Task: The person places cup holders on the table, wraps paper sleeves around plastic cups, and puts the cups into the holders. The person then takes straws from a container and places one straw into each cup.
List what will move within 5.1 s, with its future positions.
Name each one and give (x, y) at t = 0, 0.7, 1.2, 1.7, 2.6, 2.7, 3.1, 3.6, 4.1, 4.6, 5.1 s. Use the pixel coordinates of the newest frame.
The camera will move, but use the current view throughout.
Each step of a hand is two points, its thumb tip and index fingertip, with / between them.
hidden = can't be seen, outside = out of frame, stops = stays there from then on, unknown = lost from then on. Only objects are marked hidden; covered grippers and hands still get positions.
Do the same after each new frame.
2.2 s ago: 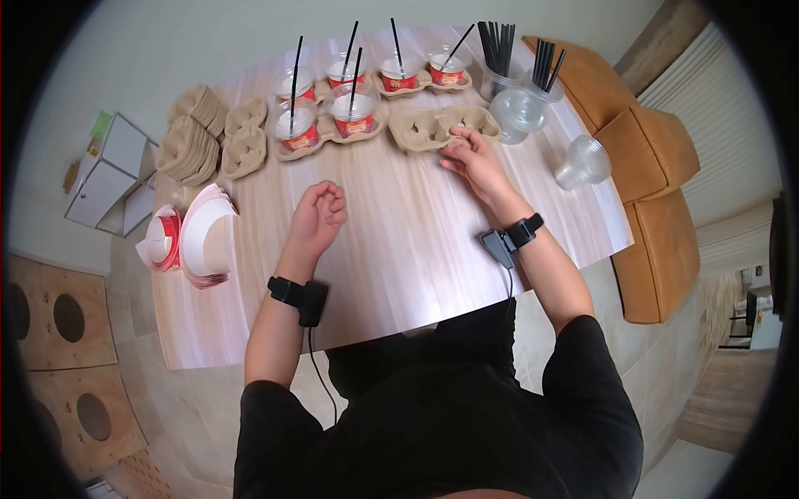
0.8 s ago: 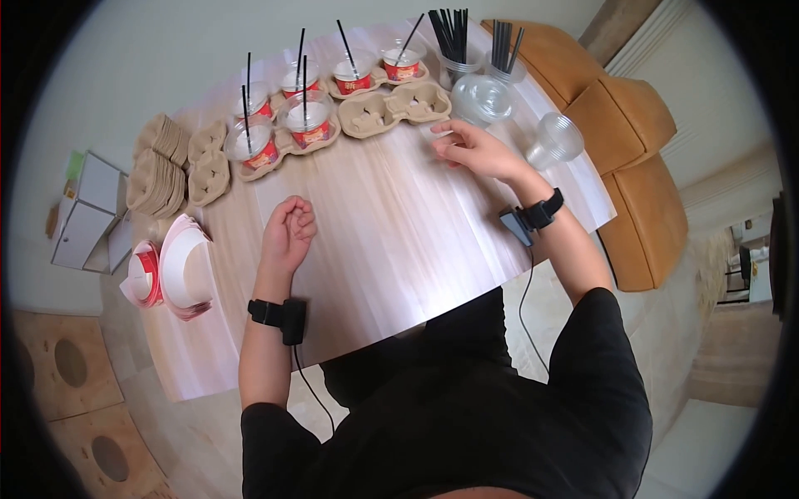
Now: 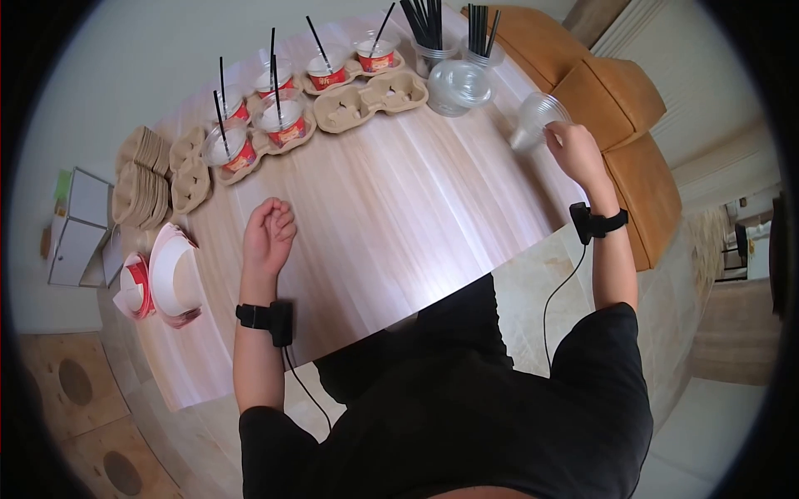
clear plastic cup: (537, 121) (335, 227) (308, 223) (307, 218) (305, 214) (305, 214) (307, 193) (316, 201) (316, 211) (321, 210) (336, 225)
clear plastic lid: (462, 82) (462, 82) (462, 82) (454, 82) (450, 72) (450, 69) (351, 144) (325, 192) (319, 204) (318, 200) (319, 214)
left hand: (269, 202)/(274, 207) (271, 230)/(322, 212) (274, 226)/(322, 204) (276, 223)/(316, 200) (273, 221)/(314, 197) (272, 220)/(313, 197) (292, 221)/(297, 187) (309, 220)/(298, 194) (280, 209)/(295, 205) (276, 203)/(285, 188) (304, 226)/(309, 187)
right hand: (550, 135)/(548, 132) (375, 210)/(372, 209) (442, 126)/(444, 92) (473, 100)/(472, 90) (460, 90)/(468, 84) (459, 83)/(468, 77) (382, 123)/(383, 122) (340, 182)/(345, 182) (336, 207)/(325, 175) (337, 231)/(316, 189) (336, 202)/(320, 214)

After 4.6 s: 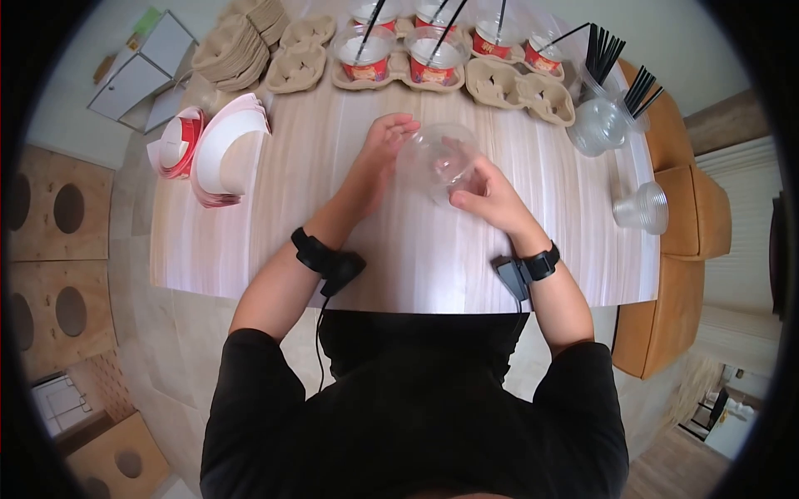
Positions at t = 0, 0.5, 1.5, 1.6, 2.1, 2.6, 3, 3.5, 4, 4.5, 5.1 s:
clear plastic cup: (439, 168) (451, 193) (454, 180) (455, 180) (455, 183) (441, 192) (473, 161) (445, 146) (448, 146) (459, 146) (464, 144)
clear plastic lid: (438, 156) (435, 169) (455, 170) (457, 172) (462, 186) (458, 199) (494, 146) (457, 130) (458, 128) (471, 128) (477, 128)
red and white paper sleeve: (216, 142) (216, 142) (216, 142) (216, 142) (212, 145) (311, 99) (484, 150) (457, 157) (449, 162) (460, 159) (463, 156)
left hand: (400, 135)/(410, 124) (428, 177)/(442, 139) (226, 128)/(212, 139) (207, 148)/(192, 156) (191, 160)/(183, 161) (267, 136)/(262, 141) (417, 149)/(426, 141) (444, 165)/(406, 107) (440, 165)/(402, 104) (439, 164)/(431, 144) (443, 167)/(437, 151)
right hand: (449, 199)/(445, 145) (466, 171)/(435, 172) (485, 198)/(444, 148) (483, 204)/(446, 147) (487, 210)/(447, 155) (466, 224)/(444, 151) (500, 174)/(463, 151) (473, 159)/(472, 136) (457, 174)/(475, 130) (457, 170)/(473, 132) (456, 168)/(473, 142)

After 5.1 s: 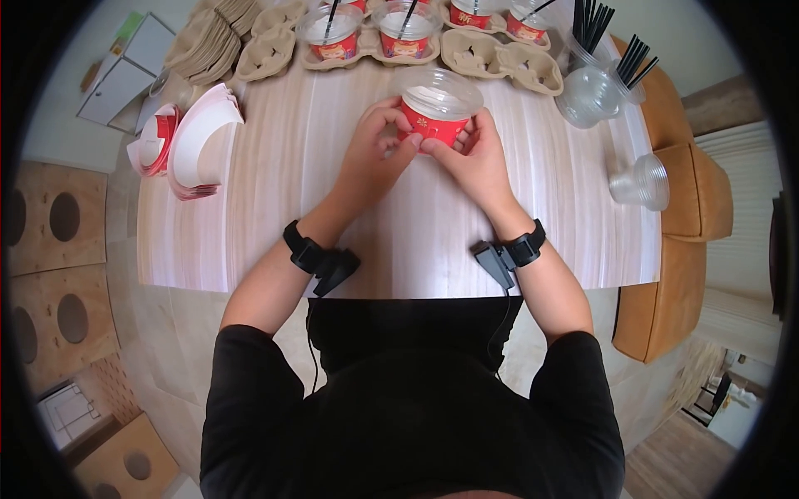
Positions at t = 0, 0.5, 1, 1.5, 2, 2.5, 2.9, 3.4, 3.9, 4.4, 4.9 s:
clear plastic cup: (436, 115) (428, 120) (436, 124) (427, 133) (429, 134) (426, 124) (432, 125) (436, 123) (438, 125) (442, 121) (433, 116)
red and white paper sleeve: (433, 127) (426, 137) (430, 138) (421, 142) (426, 146) (420, 133) (428, 134) (432, 132) (434, 132) (437, 130) (426, 129)
left hand: (415, 141)/(406, 124) (404, 133)/(395, 129) (410, 138)/(402, 128) (394, 126)/(395, 109) (403, 131)/(388, 95) (427, 157)/(390, 101) (419, 143)/(399, 111) (414, 141)/(402, 112) (413, 145)/(407, 134) (418, 146)/(415, 138) (409, 138)/(407, 128)
right hand: (426, 141)/(446, 112) (437, 141)/(454, 106) (436, 144)/(472, 83) (452, 130)/(453, 93) (441, 138)/(449, 98) (429, 138)/(436, 109) (432, 135)/(440, 113) (433, 132)/(442, 115) (432, 129)/(445, 115) (429, 132)/(448, 112) (425, 137)/(451, 97)

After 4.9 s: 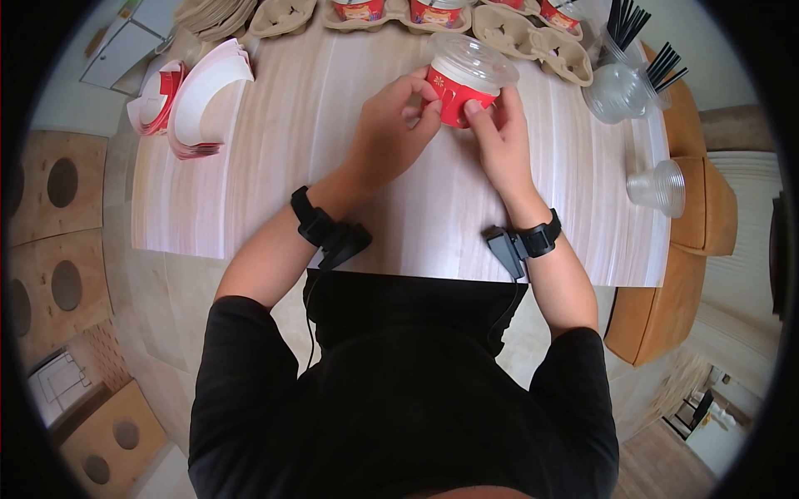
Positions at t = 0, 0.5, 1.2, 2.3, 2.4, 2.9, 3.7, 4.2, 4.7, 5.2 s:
clear plastic cup: (464, 86) (465, 84) (444, 98) (441, 124) (437, 122) (422, 97) (427, 101) (452, 117) (447, 130) (441, 129)
clear plastic lid: (473, 60) (474, 64) (452, 63) (452, 94) (449, 91) (430, 68) (434, 72) (458, 109) (453, 118) (449, 99)
red and white paper sleeve: (459, 99) (458, 97) (440, 109) (434, 137) (433, 135) (419, 110) (423, 116) (443, 130) (441, 147) (435, 144)
black straw: hidden hidden hidden hidden hidden hidden (641, 13) (545, 53) (479, 90) (476, 69)
left hand: (436, 107)/(436, 96) (439, 103)/(432, 98) (429, 99)/(399, 47) (453, 136)/(423, 56) (449, 134)/(424, 61) (431, 106)/(389, 39) (436, 114)/(394, 43) (454, 163)/(442, 68) (456, 175)/(469, 109) (437, 146)/(446, 101)
right hand: (455, 107)/(485, 70) (454, 113)/(487, 67) (470, 111)/(499, 62) (469, 128)/(473, 93) (498, 110)/(502, 74) (613, 13)/(626, 21) (642, 12)/(643, 15) (577, 44)/(575, 32) (487, 91)/(486, 81) (479, 138)/(474, 89)

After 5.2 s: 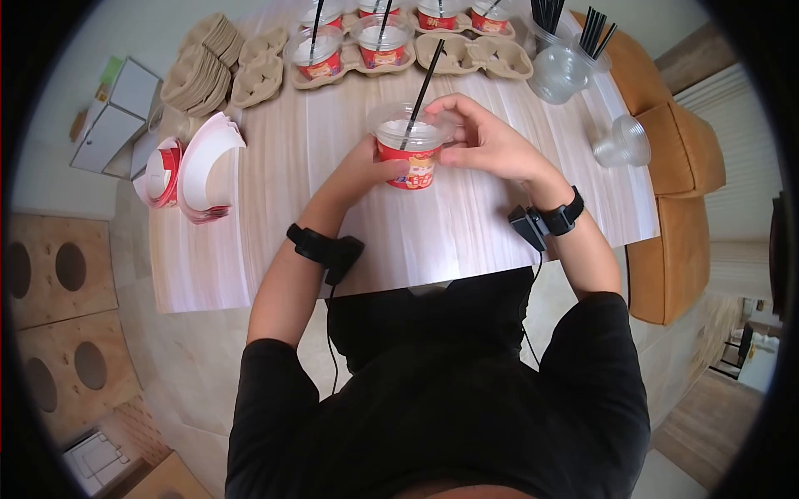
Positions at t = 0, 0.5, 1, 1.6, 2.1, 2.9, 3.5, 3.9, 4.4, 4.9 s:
clear plastic cup: (409, 152) (412, 165) (470, 27) (450, 43) stops
clear plastic lid: (409, 126) (411, 135) (478, 13) (451, 31) stops
red and white paper sleeve: (408, 166) (411, 179) (463, 38) (449, 54) stops
black straw: (422, 96) (423, 100) (490, 2) (461, 15) (461, 10) (459, 16) stops
clear plastic cup: hidden hidden hidden hidden hidden (626, 141) (626, 141) (631, 143) (535, 97) (362, 134)
left hand: (409, 166)/(410, 128) (405, 175)/(415, 132) (367, 115)/(388, 120) (371, 124)/(382, 129) unknown
right hand: (438, 149)/(425, 113) (432, 168)/(413, 120) (473, 39)/(485, 5) (455, 55)/(457, 18) (460, 56)/(459, 26) (465, 79)/(477, 22) (636, 136)/(640, 125) (639, 162)/(637, 156) (602, 102)/(583, 99) (529, 83)/(535, 59)

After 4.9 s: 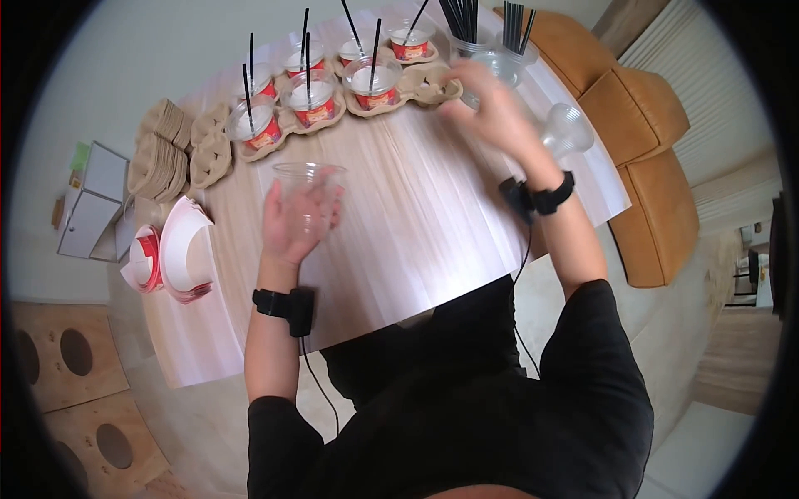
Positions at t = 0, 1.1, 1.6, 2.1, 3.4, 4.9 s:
clear plastic cup: (308, 196) (279, 184) (316, 185) (336, 185) (332, 191) (323, 189)
clear plastic lid: (496, 69) (455, 53) (369, 164) (377, 149) (435, 157) (417, 168)
left hand: (279, 178)/(333, 170) (242, 183)/(282, 156) (301, 200)/(309, 156) (320, 198)/(319, 160) (306, 206)/(322, 160) (311, 189)/(311, 156)
right hand: (447, 106)/(447, 80) (477, 71)/(486, 71) (386, 150)/(374, 149) (404, 138)/(399, 140) (440, 178)/(426, 133) (350, 197)/(326, 170)

